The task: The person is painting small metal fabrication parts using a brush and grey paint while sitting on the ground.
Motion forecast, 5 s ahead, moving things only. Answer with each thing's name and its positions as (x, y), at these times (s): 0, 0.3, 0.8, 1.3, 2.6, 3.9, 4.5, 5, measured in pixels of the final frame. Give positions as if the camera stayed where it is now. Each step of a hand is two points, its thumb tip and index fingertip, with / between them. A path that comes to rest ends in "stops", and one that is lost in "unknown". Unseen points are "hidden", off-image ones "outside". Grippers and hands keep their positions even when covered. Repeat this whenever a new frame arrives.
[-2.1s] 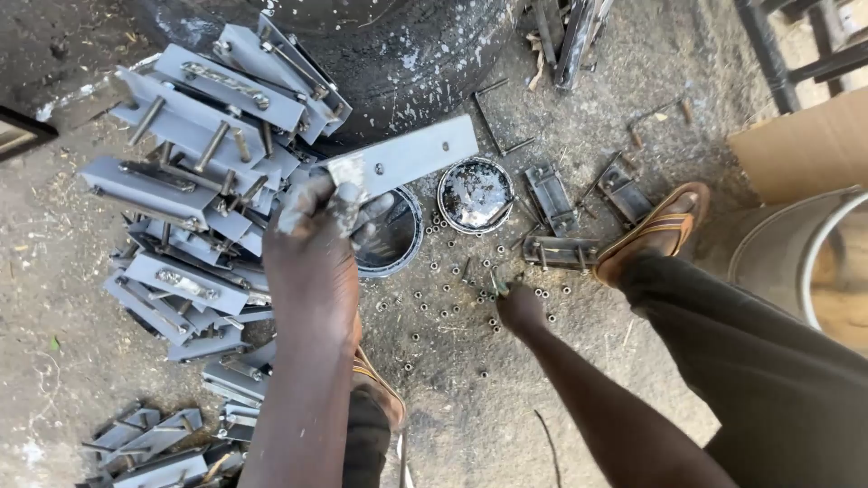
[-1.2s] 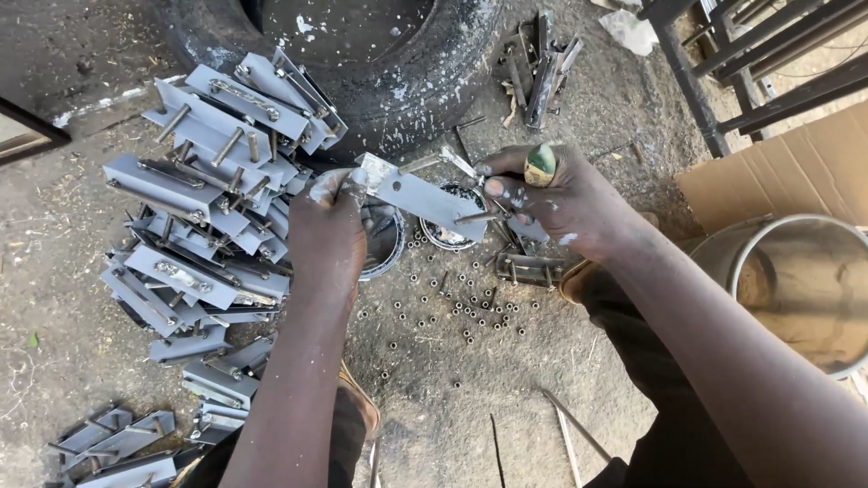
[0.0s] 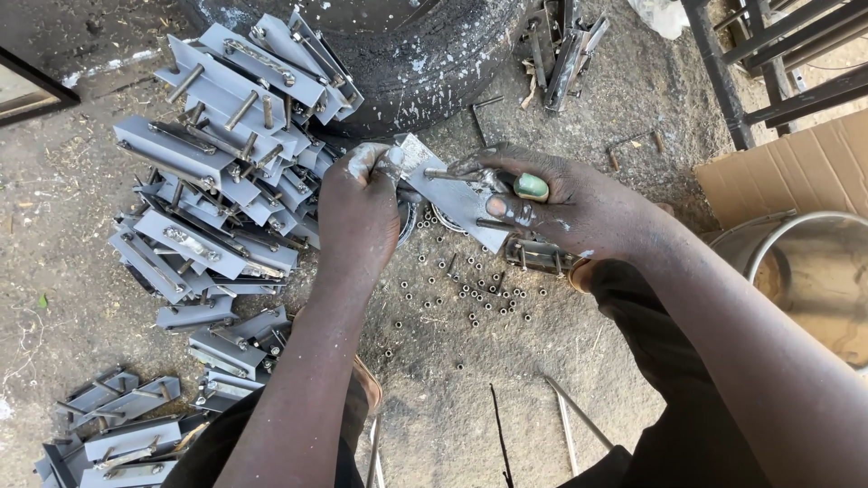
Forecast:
grey painted angle bracket: (449, 194) (448, 193) (435, 187) (425, 179) (420, 162) (421, 148) (427, 186) (439, 195)
paintbrush with green and yellow handle: (534, 194) (527, 192) (502, 200) (487, 197) (512, 208) (517, 288) (620, 181) (569, 204)
square U-bolt: (477, 191) (476, 189) (467, 185) (442, 180) (426, 160) (412, 172) (419, 205) (431, 212)
square U-bolt: hidden hidden hidden hidden hidden hidden (606, 95) (577, 124)
left hand: (386, 160)/(401, 156) (379, 164)/(401, 158) (378, 170)/(392, 158) (373, 177)/(374, 165) (369, 170)/(381, 154) (326, 120)/(333, 108) (347, 141)/(362, 130) (365, 145)/(375, 136)
right hand: (495, 200)/(478, 171) (491, 197)/(474, 173) (503, 199)/(464, 153) (486, 196)/(472, 132) (492, 179)/(448, 142) (484, 271)/(485, 267) (577, 117)/(564, 128) (519, 152)/(514, 172)

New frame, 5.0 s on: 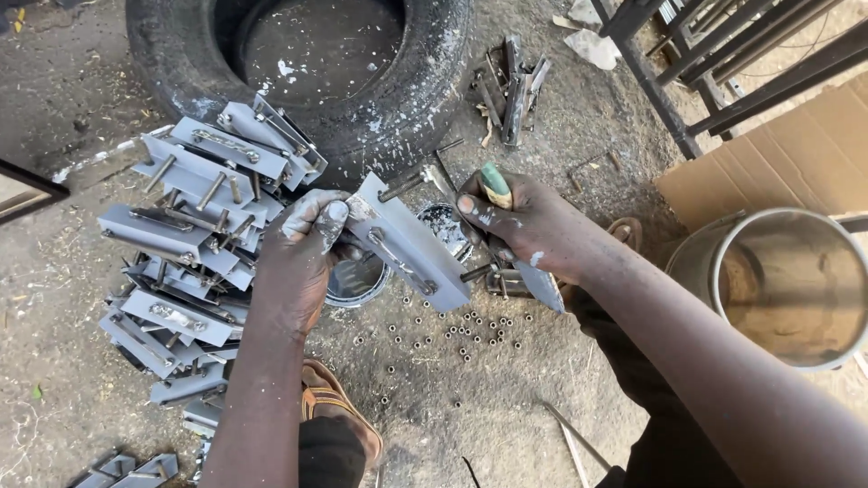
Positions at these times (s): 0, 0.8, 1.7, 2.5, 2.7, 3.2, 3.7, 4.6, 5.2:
grey painted angle bracket: (408, 244) (407, 296) (431, 205) (415, 242) (382, 223) (275, 205) (231, 224) (262, 206) (303, 202)
paintbrush with green and yellow handle: (518, 237) (454, 232) (503, 236) (500, 254) (494, 240) (427, 240) (438, 224) (469, 183) (437, 190)
square U-bolt: (403, 260) (408, 302) (424, 230) (393, 236) (353, 220) (254, 209) (212, 225) (257, 207) (296, 203)
square U-bolt: (449, 190) (416, 244) (429, 174) (455, 216) (462, 221) (448, 260) (469, 249) stops
left hand: (335, 210)/(344, 200) (391, 259)/(402, 252) (390, 246)/(408, 245) (411, 220)/(400, 234) (390, 218)/(348, 210) (319, 220)/(213, 217) (269, 225)/(184, 226) (318, 211)/(202, 209) (354, 209)/(235, 205)
right hand: (466, 198)/(466, 215) (426, 245)/(422, 226) (466, 216)/(472, 218) (456, 284)/(461, 255) (467, 232)/(469, 217) (428, 227)/(427, 237) (370, 255)/(384, 249) (477, 161)/(483, 155) (429, 189)/(431, 184)

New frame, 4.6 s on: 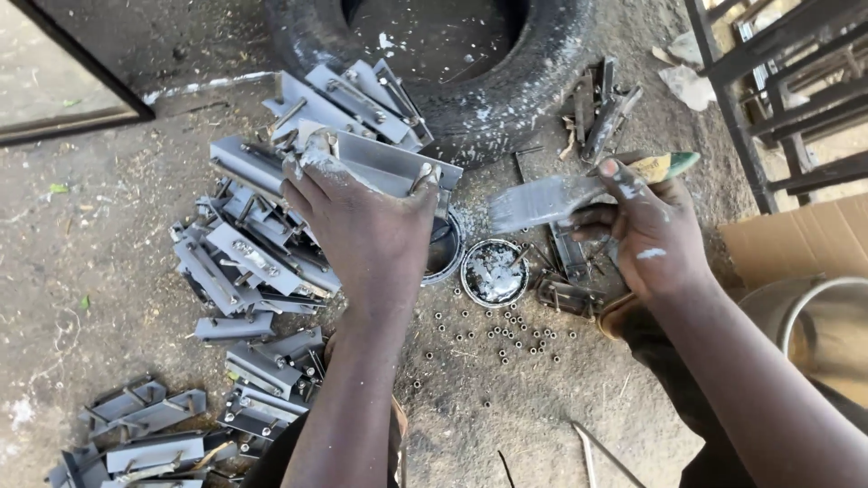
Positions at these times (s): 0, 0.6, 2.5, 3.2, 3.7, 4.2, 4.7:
grey painted angle bracket: (382, 163) (420, 169) hidden (453, 194) (455, 210) (456, 215) (462, 207)
paintbrush with green and yellow handle: (590, 190) (575, 189) (609, 160) (635, 205) (638, 211) (674, 209) (716, 193)
square U-bolt: (377, 163) (414, 168) hidden (442, 230) (450, 226) (466, 223) (475, 215)
left hand: (431, 181)/(327, 152) (463, 188)/(359, 155) (404, 160)/(347, 134) (422, 180)/(425, 196) (417, 191)/(426, 207) (436, 184)/(436, 189) (433, 187)/(446, 205)
right hand: (611, 170)/(610, 165) (569, 185)/(569, 181) (616, 189)/(617, 165) (644, 195)/(630, 196) (645, 198)/(638, 192) (697, 201)/(684, 190) (717, 204)/(721, 187)

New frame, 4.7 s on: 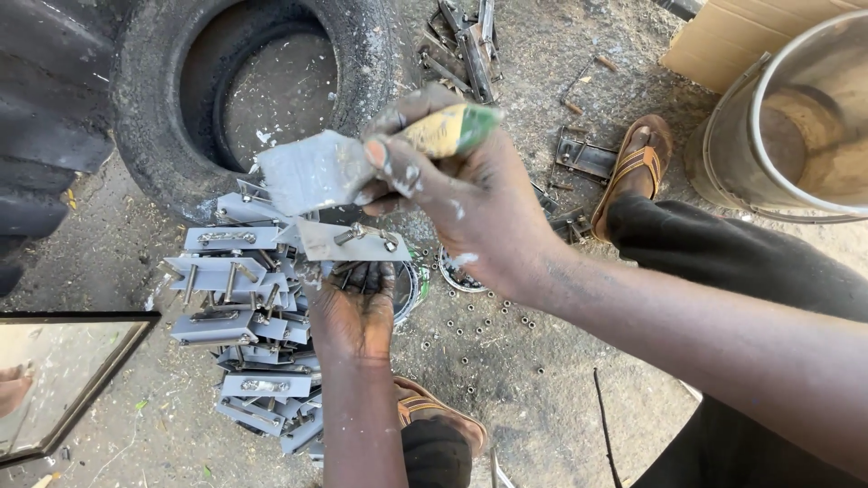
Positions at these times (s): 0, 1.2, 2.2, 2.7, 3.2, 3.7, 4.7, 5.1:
grey painted angle bracket: (350, 243) (321, 252) (353, 253) (327, 246) (318, 259) (351, 245) (345, 262) (343, 263)
paintbrush with green and yellow handle: (373, 156) (387, 235) (373, 206) (386, 210) (408, 178) (427, 157) (420, 194) (425, 249)
square U-bolt: (366, 240) hidden (370, 256) (356, 256) (342, 256) (326, 260) (326, 257) (318, 260)
left hand: (309, 250)/(341, 249) (284, 262)/(314, 251) (299, 255)/(336, 233) (293, 257)/(329, 241) (295, 264)/(317, 246) (345, 247)/(324, 251) (372, 255)/(288, 271) (372, 254)/(290, 270)
right hand: (382, 162)/(374, 147) (387, 241)/(383, 240) (372, 221)/(367, 212) (394, 237)/(386, 225) (414, 192)/(402, 187) (427, 156)/(425, 153) (413, 212)/(417, 211) (433, 257)/(430, 250)

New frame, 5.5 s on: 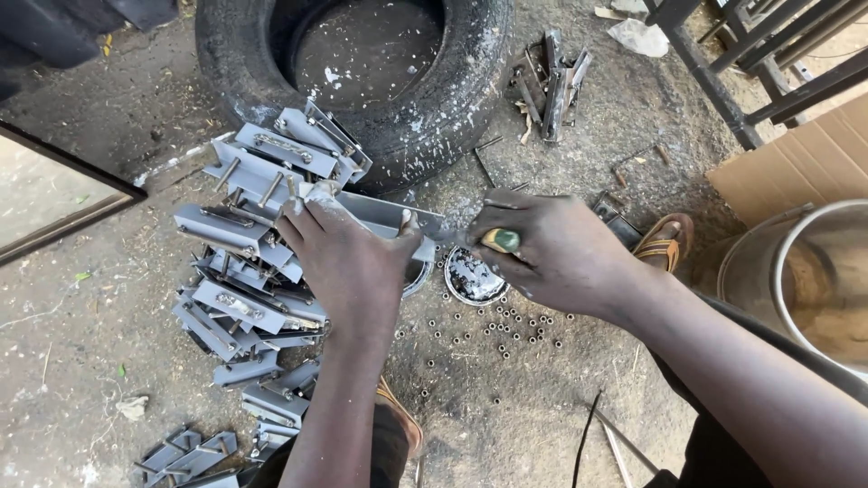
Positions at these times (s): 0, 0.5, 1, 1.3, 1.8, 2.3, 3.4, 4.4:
grey painted angle bracket: (384, 221) (376, 224) (341, 208) (336, 208) (327, 209) (335, 201) (378, 238) (407, 284)
paintbrush with green and yellow handle: (481, 237) (490, 227) (515, 211) (515, 198) (540, 174) hidden (556, 174) (533, 233)
square U-bolt: (364, 210) (353, 213) (322, 210) (318, 208) (296, 217) (318, 211) (350, 227) (399, 275)
square U-bolt: hidden hidden hidden hidden hidden hidden (522, 166) (470, 228)
left hand: (416, 224)/(338, 213) (415, 220)/(333, 213) (369, 211)/(259, 215) (362, 208)/(256, 204) (306, 216)/(247, 216) (296, 204)/(296, 211) (364, 219)/(333, 205) (383, 260)/(407, 220)
right hand: (484, 252)/(488, 250) (492, 248)/(482, 223) (497, 220)/(507, 218) (525, 206)/(511, 204) (518, 192)/(515, 173) (560, 255)/(566, 259) (543, 193)/(543, 178) (501, 253)/(481, 223)

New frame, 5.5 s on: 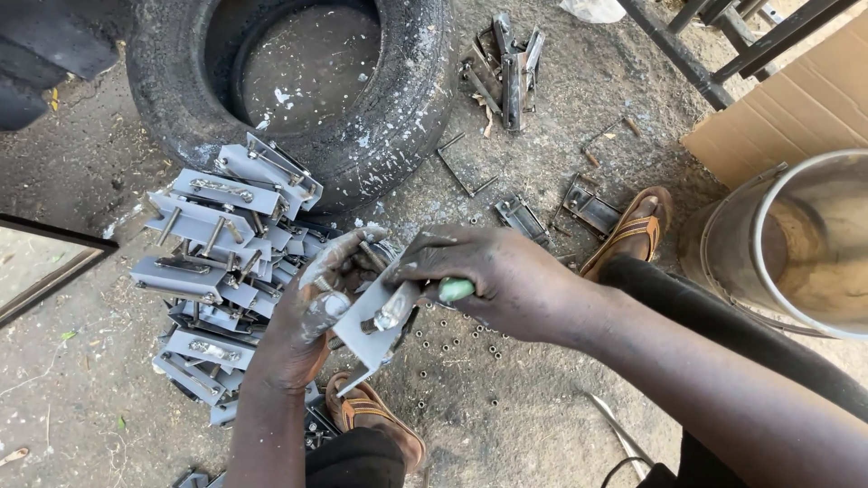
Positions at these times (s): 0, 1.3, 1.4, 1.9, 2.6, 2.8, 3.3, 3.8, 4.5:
grey painted angle bracket: (377, 319) (415, 278) (419, 283) (413, 293) hidden hidden hidden hidden hidden
paintbrush with green and yellow handle: (445, 291) (470, 268) (485, 279) (486, 293) (353, 343) (315, 343) (467, 321) (583, 304) (544, 261)
square U-bolt: (359, 319) (391, 290) (397, 291) (396, 309) hidden hidden hidden hidden hidden
square U-bolt: (393, 306) (420, 270) (423, 274) (428, 285) hidden hidden hidden hidden hidden
unpainted steel bracket with bolts: (532, 267) (532, 267) (532, 267) (532, 267) (532, 267) (532, 267) (547, 270) (535, 278) (483, 261)
left hand: (349, 305)/(367, 237) (372, 248)/(405, 268) (359, 246)/(395, 266) (358, 262)/(376, 273) (151, 297)/(170, 286) (154, 295)/(160, 296) (287, 257)/(286, 260) (356, 253)/(349, 248) (386, 250)/(388, 252)
right hand: (430, 299)/(401, 284) (428, 302)/(428, 257) (430, 302)/(431, 262) (436, 308)/(431, 286) (305, 330)/(307, 323) (292, 332)/(295, 330) (551, 292)/(545, 262) (535, 290)/(542, 275) (504, 248)/(508, 244)

